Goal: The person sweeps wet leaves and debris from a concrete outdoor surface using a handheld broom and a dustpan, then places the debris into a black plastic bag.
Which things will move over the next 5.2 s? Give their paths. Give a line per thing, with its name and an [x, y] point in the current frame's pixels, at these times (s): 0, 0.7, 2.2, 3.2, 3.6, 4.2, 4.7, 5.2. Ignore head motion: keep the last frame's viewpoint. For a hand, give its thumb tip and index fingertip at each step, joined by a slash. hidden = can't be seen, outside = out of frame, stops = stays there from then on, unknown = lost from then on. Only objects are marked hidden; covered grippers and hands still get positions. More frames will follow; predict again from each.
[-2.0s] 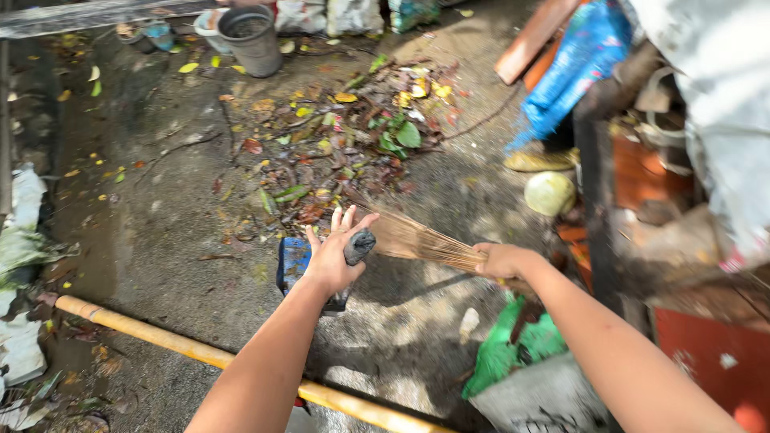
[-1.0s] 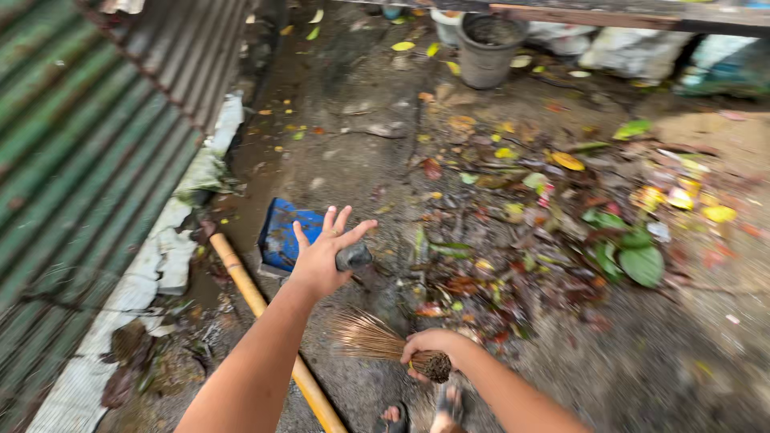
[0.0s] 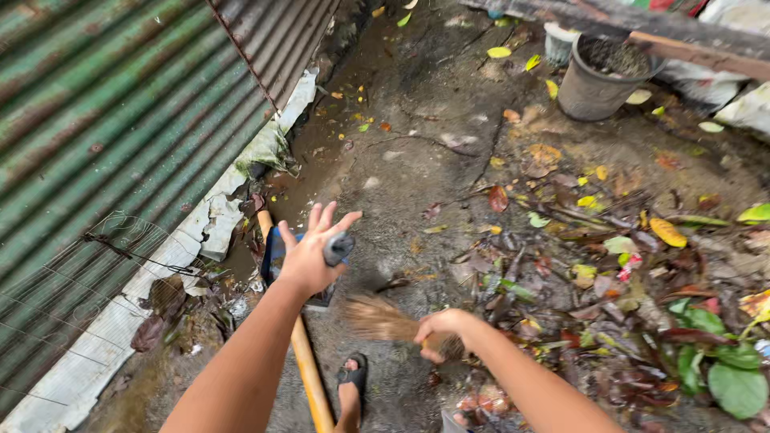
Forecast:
brown stick broom: [397, 327] [536, 315] [577, 307] [554, 264] [488, 269] [535, 309] [510, 305] [511, 315]
blue long-handled dustpan: [284, 259] [396, 251] [450, 214] [445, 200] [441, 197] [438, 202] [441, 221] [436, 221]
clump of wet leaves and debris: [523, 349] [523, 349] [523, 349] [523, 349] [517, 328] [492, 316] [484, 319] [478, 307]
left hand: [343, 273]/[358, 217] [384, 258]/[400, 231] [433, 205]/[446, 202] [438, 176]/[448, 160] [433, 180]/[443, 167] [436, 188]/[452, 178] [442, 199]/[449, 187] [437, 202]/[435, 190]
right hand: [416, 338]/[418, 336] [555, 334]/[556, 340] [572, 325]/[580, 334] [529, 295]/[551, 292] [470, 313]/[484, 297] [509, 316]/[507, 327] [519, 329]/[520, 327] [487, 325]/[486, 334]

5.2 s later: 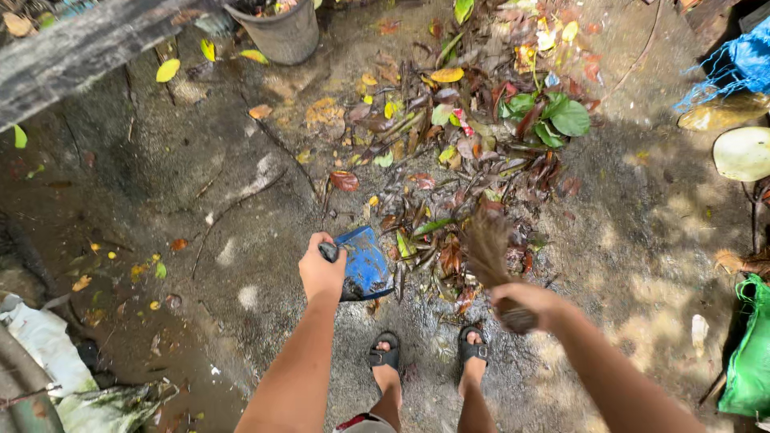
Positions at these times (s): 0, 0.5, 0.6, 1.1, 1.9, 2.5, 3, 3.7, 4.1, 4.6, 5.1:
brown stick broom: [494, 267] [476, 285] [501, 285] [446, 304] [483, 250] [497, 283] [450, 289] [535, 299] [428, 312] [493, 315] [432, 294]
blue long-handled dustpan: [362, 266] [347, 265] [343, 270] [357, 274] [359, 270] [355, 265] [356, 266] [357, 271] [359, 270] [351, 274] [352, 266]
clump of wet leaves and debris: [439, 255] [389, 268] [395, 271] [398, 270] [401, 268] [393, 278] [387, 274] [381, 279] [378, 275] [367, 279] [371, 272]
left hand: [343, 251]/[330, 243] [329, 250]/[319, 232] [331, 252]/[310, 236] [338, 271]/[340, 245] [344, 269]/[343, 240] [340, 266]/[343, 235] [339, 271]/[345, 240] [342, 268]/[351, 239] [343, 273]/[349, 242] [334, 273]/[343, 243] [336, 268]/[342, 239]
right hand: [492, 299]/[494, 300] [515, 315]/[511, 315] [543, 319]/[524, 296] [443, 344]/[447, 335] [485, 293]/[486, 285] [547, 315]/[531, 294] [448, 325]/[451, 321] [548, 324]/[543, 313] [425, 335]/[433, 321] [535, 343]/[524, 327] [437, 333]/[437, 337]

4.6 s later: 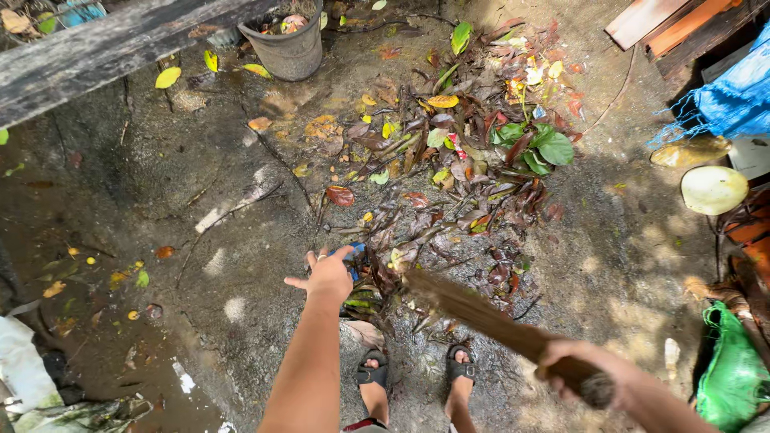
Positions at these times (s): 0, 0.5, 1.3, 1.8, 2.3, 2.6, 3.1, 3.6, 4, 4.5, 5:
brown stick broom: [499, 327] [439, 305] [472, 310] [414, 300] [477, 304] [509, 291] [383, 324] [502, 288] [430, 296] [483, 322] [559, 353]
blue long-handled dustpan: [360, 281] [360, 273] [358, 272] [357, 272] [350, 272] [350, 269] [337, 263] [338, 269] [339, 279] [346, 289] [385, 304]
clump of wet leaves and debris: [379, 286] [380, 281] [378, 275] [369, 276] [369, 276] [374, 273] [360, 260] [356, 271] [359, 281] [359, 296] [392, 300]
left hand: [343, 280]/[353, 251] [344, 275]/[352, 246] [346, 270]/[355, 242] [344, 271]/[353, 244] [337, 269]/[346, 242] [340, 267]/[344, 239] [326, 267]/[328, 242] [310, 275]/[307, 257] [316, 280]/[313, 257] [327, 274]/[328, 253] [365, 286]/[374, 266]
right hand: [542, 355]/[529, 341] [442, 344]/[442, 348] [507, 359]/[487, 326] [424, 340]/[421, 317] [522, 343]/[503, 309] [513, 322]/[507, 316] [401, 374]/[394, 336] [535, 320]/[518, 290] [434, 334]/[435, 337] [531, 349]/[503, 323] [567, 371]/[565, 372]

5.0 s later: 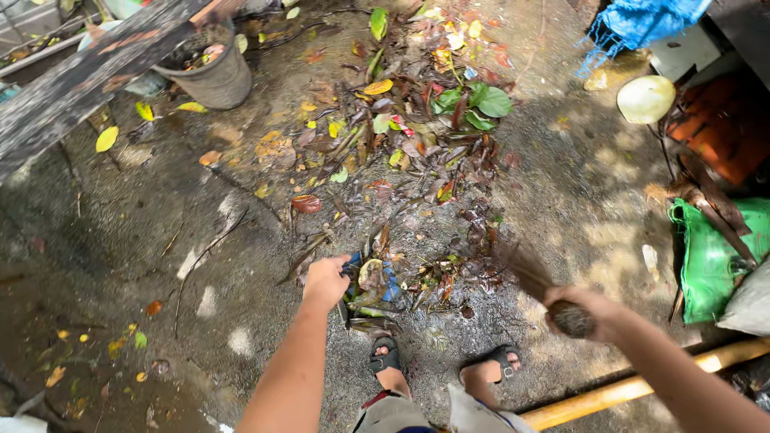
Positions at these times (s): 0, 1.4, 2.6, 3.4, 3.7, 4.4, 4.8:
brown stick broom: [538, 284] [454, 316] [527, 299] [542, 297] [521, 278] [553, 290] [444, 304]
blue long-handled dustpan: [369, 289] [388, 297] [392, 295] [386, 292] [396, 289] [398, 294] [391, 296]
clump of wet leaves and debris: [374, 283] [397, 292] [402, 282] [394, 281] [405, 280] [413, 279] [396, 288]
left hand: [346, 278]/[350, 257] [379, 293]/[383, 263] [384, 289]/[389, 259] [377, 291]/[383, 260] [384, 285]/[385, 261] [384, 283]/[380, 256] [372, 281]/[370, 266]
right hand: [547, 297]/[548, 299] [487, 348]/[475, 341] [563, 331]/[560, 297] [597, 316]/[568, 303] [529, 325]/[533, 311] [593, 326]/[560, 282] [462, 337]/[462, 308]

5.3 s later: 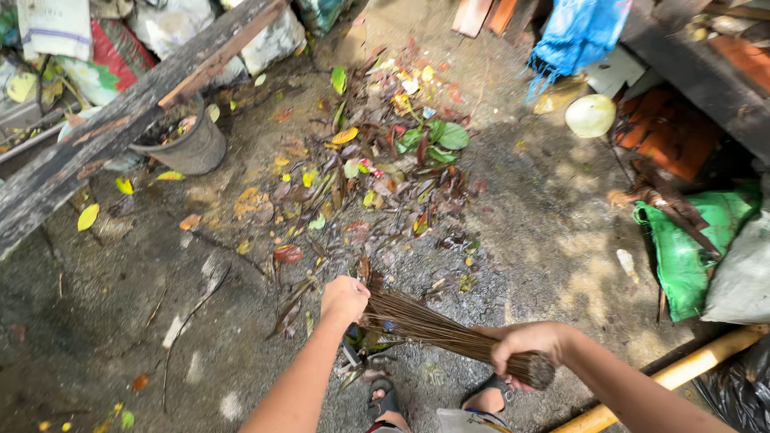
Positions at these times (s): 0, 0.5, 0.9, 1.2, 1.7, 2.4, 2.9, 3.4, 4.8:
brown stick broom: [457, 337] [578, 340] [704, 410] outside outside outside outside outside outside
blue long-handled dustpan: [372, 328] [456, 302] [561, 315] [642, 354] outside outside outside outside outside
clump of wet leaves and debris: [375, 327] [465, 299] [571, 319] [651, 365] outside outside outside outside outside
left hand: [360, 295]/[366, 295] [467, 240]/[459, 232] [630, 231]/[613, 210] [757, 254]/[740, 231] outside outside outside outside outside
right hand: [500, 369]/[476, 332] [642, 401]/[595, 335] outside/[710, 410] outside outside outside outside outside outside

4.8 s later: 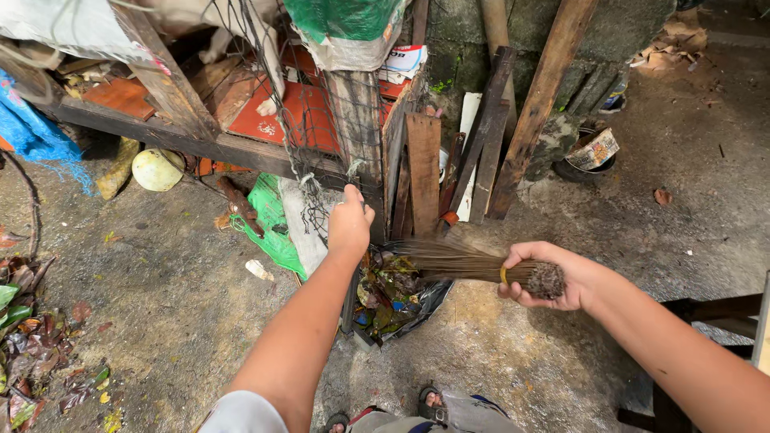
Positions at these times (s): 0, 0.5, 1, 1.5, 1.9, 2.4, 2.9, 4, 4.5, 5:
brown stick broom: [475, 265] [439, 282] [451, 278] [471, 273] [486, 280] [479, 274] [464, 290] [475, 268] [479, 266] [488, 275]
blue long-handled dustpan: [381, 306] [405, 312] [410, 317] [405, 316] [400, 312] [399, 309] [393, 317] [398, 314] stops
clump of wet leaves and debris: [390, 297] [409, 310] [416, 317] [411, 313] [407, 309] [407, 303] [402, 318] [409, 311] stops
left hand: [367, 207]/[355, 198] [394, 224]/[379, 217] [405, 266]/[394, 265] [409, 256]/[400, 251] [407, 251]/[399, 244] [406, 239]/[396, 232] [405, 237]/[396, 233] [398, 228]/[389, 227] stops
right hand: [508, 262]/[501, 275] [460, 277]/[454, 287] [464, 270]/[459, 284] [501, 265]/[493, 276] [512, 284]/[511, 288] [506, 281]/[490, 276] [495, 283]/[470, 289] [505, 258]/[502, 269] [512, 260]/[514, 271] [518, 272]/[497, 275]

